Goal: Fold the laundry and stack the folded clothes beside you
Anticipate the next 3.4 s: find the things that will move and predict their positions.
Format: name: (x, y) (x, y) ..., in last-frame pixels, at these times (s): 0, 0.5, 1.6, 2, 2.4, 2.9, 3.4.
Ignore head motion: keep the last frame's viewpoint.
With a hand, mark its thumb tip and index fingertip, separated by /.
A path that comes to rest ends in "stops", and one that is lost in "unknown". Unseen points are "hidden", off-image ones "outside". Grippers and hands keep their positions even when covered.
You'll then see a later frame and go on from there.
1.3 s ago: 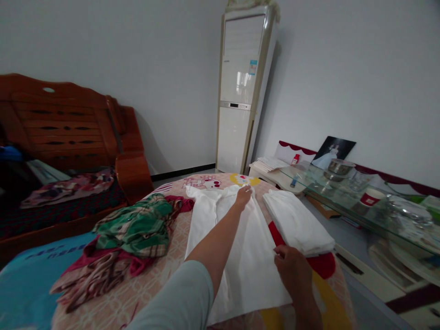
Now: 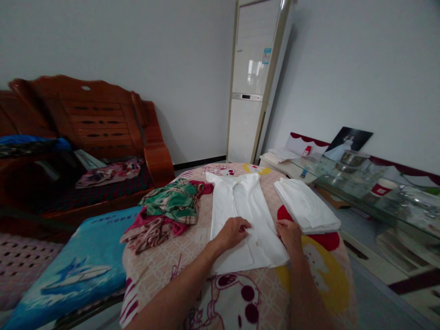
left hand: (245, 235)/(251, 230) (264, 258)/(272, 261) (260, 259)/(268, 261) (264, 270)/(273, 271) (235, 225)/(238, 226) (230, 274)/(234, 263) (226, 268)/(231, 264)
right hand: (277, 224)/(275, 223) (279, 224)/(276, 224) (280, 246)/(284, 251) unknown

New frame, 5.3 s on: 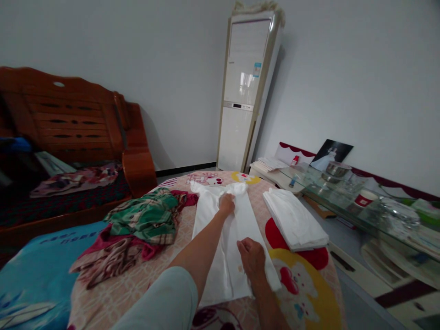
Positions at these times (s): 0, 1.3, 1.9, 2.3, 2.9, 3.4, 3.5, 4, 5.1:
white T-shirt: (231, 235) (228, 237) (228, 229) (226, 235) (226, 236) (226, 237) (226, 238) (226, 218) (226, 240)
right hand: (240, 241)/(239, 251) (241, 245)/(241, 247) (241, 246)/(242, 240) (254, 280)/(243, 269) (255, 284)/(242, 266) (273, 276)/(261, 267) (274, 277)/(263, 269) (263, 223)/(258, 221) (262, 263)/(260, 267)

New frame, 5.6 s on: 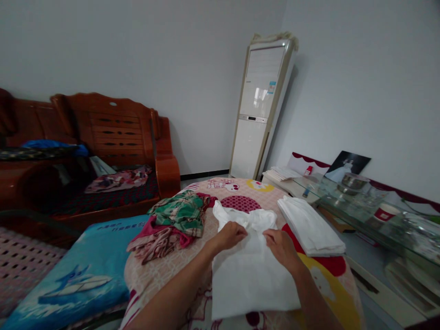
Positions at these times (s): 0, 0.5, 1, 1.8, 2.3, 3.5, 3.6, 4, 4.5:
white T-shirt: (252, 257) (246, 255) (244, 256) (244, 253) stops
left hand: (244, 238)/(247, 240) (224, 206)/(226, 208) (217, 211)/(222, 210) (222, 204)/(223, 204) (226, 207)/(231, 198) (215, 201)/(215, 203) (215, 201)/(216, 203) (217, 199)/(219, 200) (215, 204)/(216, 200)
right hand: (267, 235)/(262, 240) (258, 207)/(254, 209) (259, 212)/(256, 213) (271, 205)/(272, 204) (261, 210)/(261, 200) (241, 222)/(239, 221) (242, 222)/(241, 221) (241, 216)/(238, 217) (237, 228)/(235, 227)

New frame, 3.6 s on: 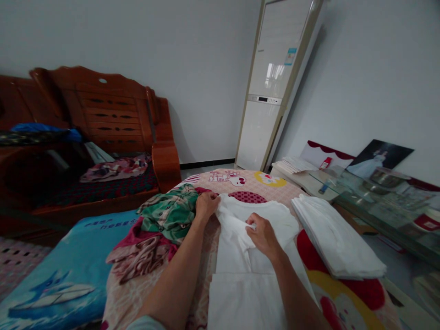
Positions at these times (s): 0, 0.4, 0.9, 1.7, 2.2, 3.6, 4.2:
left hand: (218, 198)/(218, 200) (220, 197)/(222, 198) (217, 201)/(219, 197) (223, 202)/(231, 198) (216, 199)/(220, 195) (226, 203)/(231, 194) (237, 213)/(242, 209)
right hand: (249, 228)/(248, 227) (249, 223)/(244, 222) (243, 234)/(241, 232) (265, 214)/(267, 215) (258, 222)/(261, 213) (260, 220)/(260, 212) (256, 245)/(249, 244)

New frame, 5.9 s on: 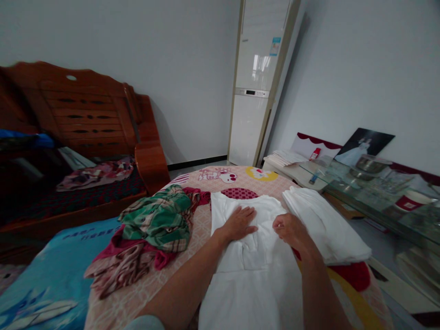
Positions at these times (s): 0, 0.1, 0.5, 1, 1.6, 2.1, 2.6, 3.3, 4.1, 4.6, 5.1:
left hand: (256, 230)/(258, 214) (257, 230)/(258, 214) (258, 234)/(258, 215) (257, 213)/(259, 209) (255, 210)/(252, 198) (242, 212)/(242, 211) (247, 209)/(247, 202) (242, 212)/(244, 203) (233, 207)/(236, 199) stops

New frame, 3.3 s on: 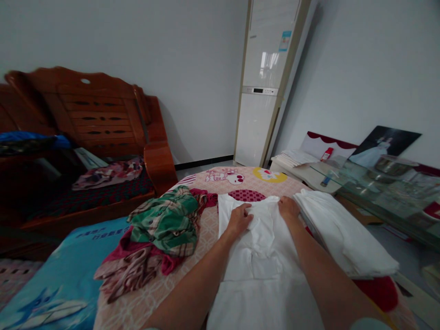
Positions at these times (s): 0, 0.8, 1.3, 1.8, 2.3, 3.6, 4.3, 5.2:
white T-shirt: (258, 262) (257, 263) (256, 262) (257, 263) (256, 266) (260, 271) (263, 275) (267, 276)
left hand: (251, 216)/(252, 206) (241, 210)/(244, 201) (240, 215)/(243, 202) (241, 212)/(243, 202) (236, 210)/(240, 201) (244, 264)/(252, 253) (234, 293)/(236, 282) (237, 281)/(241, 275)
right hand: (281, 201)/(281, 202) (280, 198)/(279, 199) (267, 202)/(264, 203) (270, 202)/(269, 197) (262, 248)/(262, 250) (293, 256)/(285, 254) (307, 278)/(313, 286) (309, 272)/(303, 267)

